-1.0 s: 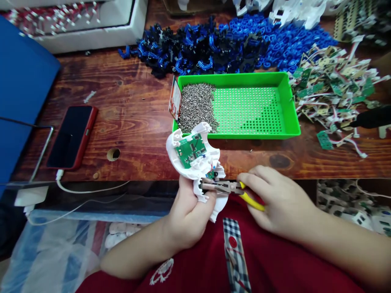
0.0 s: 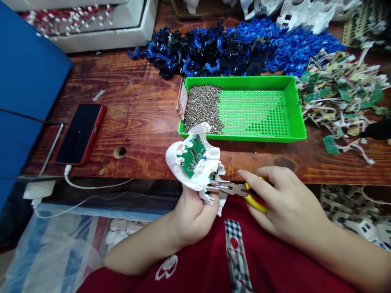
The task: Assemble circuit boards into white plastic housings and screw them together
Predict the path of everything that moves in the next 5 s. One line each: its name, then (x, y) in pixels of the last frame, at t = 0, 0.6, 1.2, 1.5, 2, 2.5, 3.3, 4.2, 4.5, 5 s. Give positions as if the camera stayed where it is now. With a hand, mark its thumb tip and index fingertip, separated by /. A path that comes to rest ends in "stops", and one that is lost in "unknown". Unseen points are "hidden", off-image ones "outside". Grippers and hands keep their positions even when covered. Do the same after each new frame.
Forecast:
white housing with fitted circuit boards: (197, 169) (198, 170) (193, 167) (193, 166) (194, 169) (192, 168) (201, 169) (188, 172) (184, 171) (188, 170)
yellow-handled pliers: (241, 190) (240, 194) (235, 196) (241, 189) (239, 192) (236, 191) (249, 191) (236, 194) (232, 194) (229, 199)
left hand: (215, 193)/(218, 171) (216, 195)/(223, 176) (213, 188)/(213, 170) (214, 186)/(206, 164) (212, 190)/(209, 165) (217, 189)/(228, 180) (221, 188)/(219, 162) (214, 192)/(226, 197) (211, 192)/(221, 199) (210, 190)/(223, 184)
right hand: (249, 198)/(241, 173) (250, 200)/(242, 186) (239, 204)/(235, 198) (248, 198)/(243, 177) (250, 199)/(242, 178) (246, 199)/(237, 185) (257, 199)/(248, 175) (248, 201)/(235, 185) (243, 202)/(229, 190) (236, 206)/(224, 209)

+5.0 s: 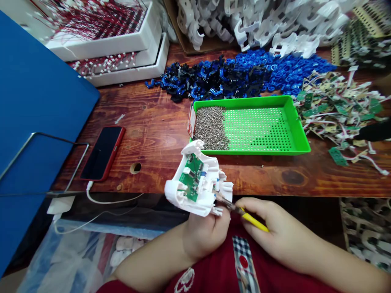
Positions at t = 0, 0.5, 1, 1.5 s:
white housing with fitted circuit boards: (199, 184) (201, 179) (215, 186) (213, 186)
yellow-handled pliers: (241, 212) (259, 208) (277, 190) (274, 187)
left hand: (221, 203)/(234, 197) (226, 199)/(215, 177) (223, 206)/(230, 182) (212, 204)/(233, 181)
right hand: (248, 220)/(237, 223) (260, 221)/(245, 202) (291, 208)/(261, 196) (285, 198)/(258, 191)

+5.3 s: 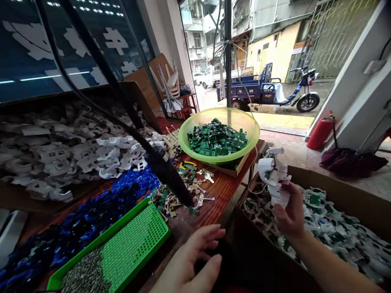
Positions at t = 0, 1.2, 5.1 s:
white housing with fitted circuit boards: (275, 177) (244, 157) hidden
yellow-green basin of circuit boards: (219, 137) (224, 130) (213, 139)
left hand: (218, 253)/(220, 229) (203, 118)/(213, 119) (32, 209)/(23, 210)
right hand: (275, 204)/(285, 183) (244, 161)/(249, 151) unknown

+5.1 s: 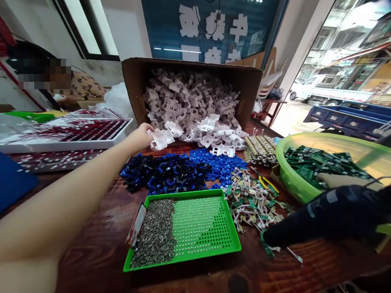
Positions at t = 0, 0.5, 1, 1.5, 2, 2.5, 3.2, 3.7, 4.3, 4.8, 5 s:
white plastic housing shell: (165, 135) (116, 197) outside outside outside outside outside outside outside outside outside
rectangular green circuit board: hidden hidden hidden outside (233, 289) outside outside outside outside outside outside
left hand: (159, 137)/(154, 134) (104, 191)/(113, 180) outside outside/(178, 292) outside outside outside outside outside/(160, 285) outside/(164, 287) outside/(163, 288)

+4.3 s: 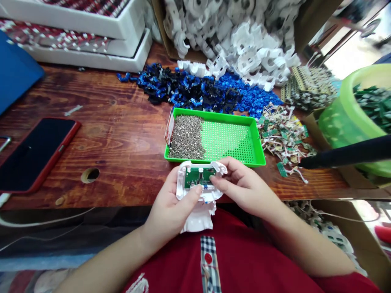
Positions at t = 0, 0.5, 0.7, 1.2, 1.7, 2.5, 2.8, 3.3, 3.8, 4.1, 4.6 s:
white plastic housing shell: (199, 194) (190, 196) (192, 196) (194, 194) (204, 196) (210, 196) (210, 197) (208, 197) (209, 194) (211, 193) (207, 168)
rectangular green circuit board: (199, 177) (194, 174) (196, 173) (195, 171) (200, 171) (206, 174) (206, 175) (205, 175) (206, 173) (207, 173) (205, 149)
round blue plastic piece: hidden hidden hidden hidden (229, 176) (213, 206) (211, 207) (209, 209) (212, 202) (213, 200) (206, 176)
left hand: (201, 184)/(196, 166) (198, 186)/(195, 170) (194, 189)/(195, 169) (198, 197)/(196, 174) (215, 217)/(200, 171) (223, 213)/(210, 178) (220, 215)/(209, 178) (216, 222)/(208, 177) (220, 222)/(205, 176) (221, 222)/(208, 177) (221, 182)/(210, 153)
right hand: (215, 180)/(214, 172) (250, 106)/(254, 105) (242, 110)/(247, 108) (236, 107)/(241, 106) (232, 185)/(228, 175) (225, 218)/(221, 206) (221, 216)/(215, 205) (219, 216)/(209, 207) (219, 215)/(215, 205) (219, 211)/(214, 205) (286, 184)/(285, 176)

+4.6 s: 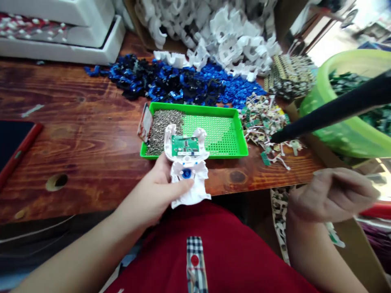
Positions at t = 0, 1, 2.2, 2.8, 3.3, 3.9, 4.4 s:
white plastic housing shell: (186, 164) (195, 146) stops
rectangular green circuit board: (185, 146) (195, 135) stops
round blue plastic piece: (186, 173) (195, 153) stops
narrow green circuit board with wire: (266, 160) (252, 193) (212, 198) (232, 173) (229, 170) (232, 166) (232, 165)
left hand: (198, 179)/(189, 149) (194, 202)/(201, 170) (199, 204)/(210, 196) (171, 121)/(173, 126) (143, 85)/(138, 85) (141, 86)/(138, 80) (115, 78)/(123, 72)
right hand: (268, 175)/(268, 166) (257, 202)/(260, 196) (224, 201)/(218, 196) (241, 190)/(242, 181) (236, 183)/(236, 173) (236, 180)/(239, 168) (237, 178)/(239, 166)

